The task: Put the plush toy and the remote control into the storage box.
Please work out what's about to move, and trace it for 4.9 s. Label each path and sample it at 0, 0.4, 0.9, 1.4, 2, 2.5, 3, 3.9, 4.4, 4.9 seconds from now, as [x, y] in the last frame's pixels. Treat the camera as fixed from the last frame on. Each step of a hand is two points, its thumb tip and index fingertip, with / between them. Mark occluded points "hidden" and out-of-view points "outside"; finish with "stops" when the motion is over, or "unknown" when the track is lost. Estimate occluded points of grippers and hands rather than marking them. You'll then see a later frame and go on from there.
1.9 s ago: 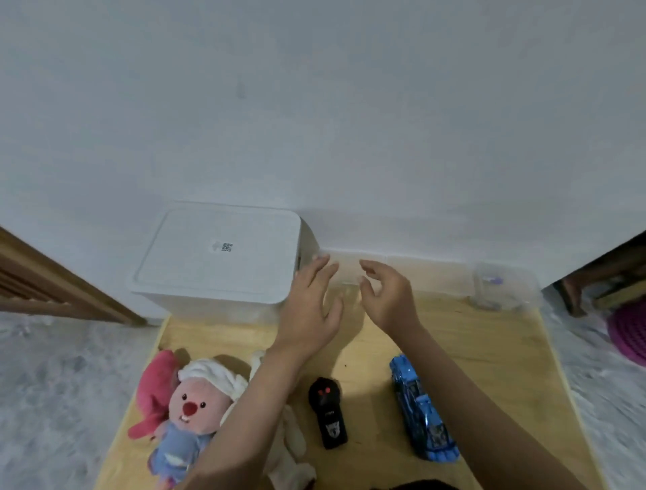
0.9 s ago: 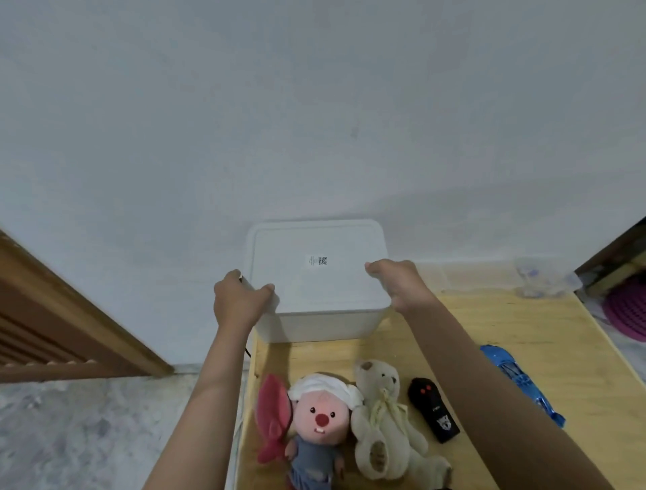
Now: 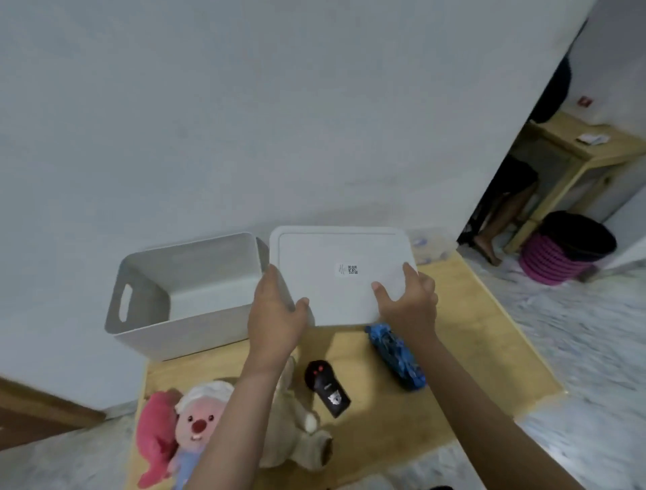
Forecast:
white storage box lid: [345, 274] [490, 309] [487, 351] [488, 342] stops
pink plush doll in blue dress: [200, 432] [200, 432] [200, 432] [200, 432] [221, 434] [223, 439] [190, 385] [177, 280] [198, 298] [198, 297]
white teddy bear: [286, 424] [286, 424] [286, 424] [286, 424] [277, 418] [278, 414] [248, 347] [224, 272] [232, 295] [228, 293]
left hand: [303, 293]/[270, 262] [486, 334]/[448, 303] [498, 385]/[457, 351] [461, 366]/[431, 334] [224, 425]/[212, 382] [224, 443]/[223, 386] [198, 385]/[187, 331] [182, 273]/[166, 252] [199, 302]/[188, 279] [199, 298]/[188, 277]
right hand: [372, 287]/[403, 268] [527, 317]/[557, 298] [528, 365]/[544, 344] [462, 363]/[463, 341] [256, 381]/[276, 349] [261, 385]/[274, 351] [229, 319]/[245, 272] [208, 263]/[217, 222] [225, 287]/[230, 261] [217, 280]/[231, 254]

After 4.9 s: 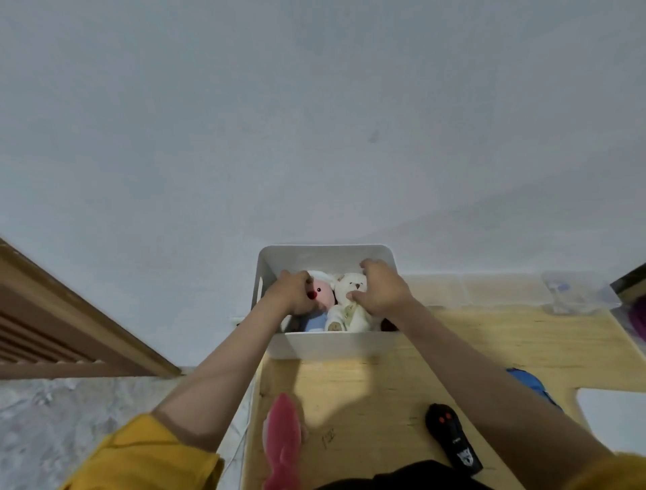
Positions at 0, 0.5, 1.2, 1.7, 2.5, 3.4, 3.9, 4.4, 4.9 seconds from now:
white storage box lid: [619, 419] [619, 419] [619, 419] [619, 419] [619, 419] [619, 419] [619, 419] [628, 439] [645, 387]
bright pink plush dolphin: [283, 438] [283, 438] [290, 413] [286, 287] [295, 304] [280, 303] stops
black remote control: [453, 437] [453, 437] [460, 420] [383, 293] [352, 314] [363, 312] stops
left hand: [323, 306]/[309, 278] [293, 408]/[276, 377] [300, 422]/[282, 377] [288, 289]/[282, 248] [297, 301]/[287, 290] [368, 350]/[349, 317] outside/[629, 418] outside/[627, 456] outside/[645, 411]
right hand: [348, 292]/[362, 266] [427, 414]/[434, 382] [449, 438]/[468, 391] [379, 313]/[378, 269] [349, 317]/[347, 302] [429, 369]/[431, 336] outside outside outside

